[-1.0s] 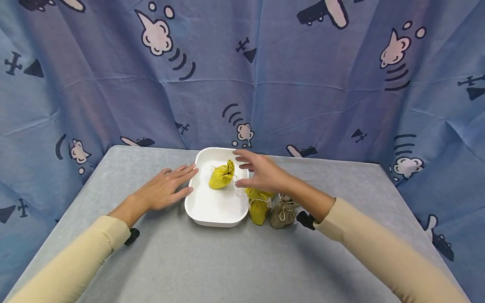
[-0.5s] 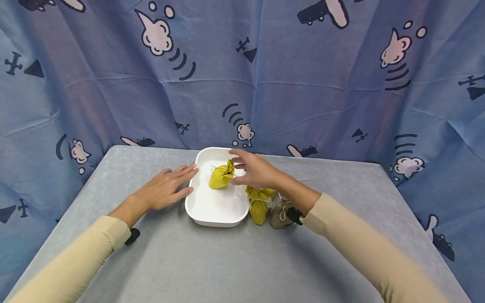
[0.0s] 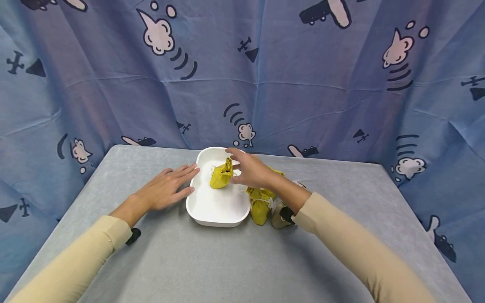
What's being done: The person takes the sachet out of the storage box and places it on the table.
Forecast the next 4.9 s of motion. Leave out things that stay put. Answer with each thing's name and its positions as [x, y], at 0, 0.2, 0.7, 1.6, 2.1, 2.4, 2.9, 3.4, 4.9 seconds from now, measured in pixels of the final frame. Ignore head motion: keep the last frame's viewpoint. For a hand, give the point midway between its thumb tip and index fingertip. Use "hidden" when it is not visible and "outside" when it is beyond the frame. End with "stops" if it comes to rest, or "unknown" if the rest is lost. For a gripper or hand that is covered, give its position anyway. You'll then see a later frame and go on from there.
yellow drawstring cloth sachet: [221, 176] [221, 175] [218, 174] [219, 176] [222, 175] [226, 169] [236, 156] [257, 148] [289, 168]
right hand: [236, 166] [234, 165] [227, 162] [228, 159] [229, 154] [232, 149] [242, 134] [267, 126] [299, 150]

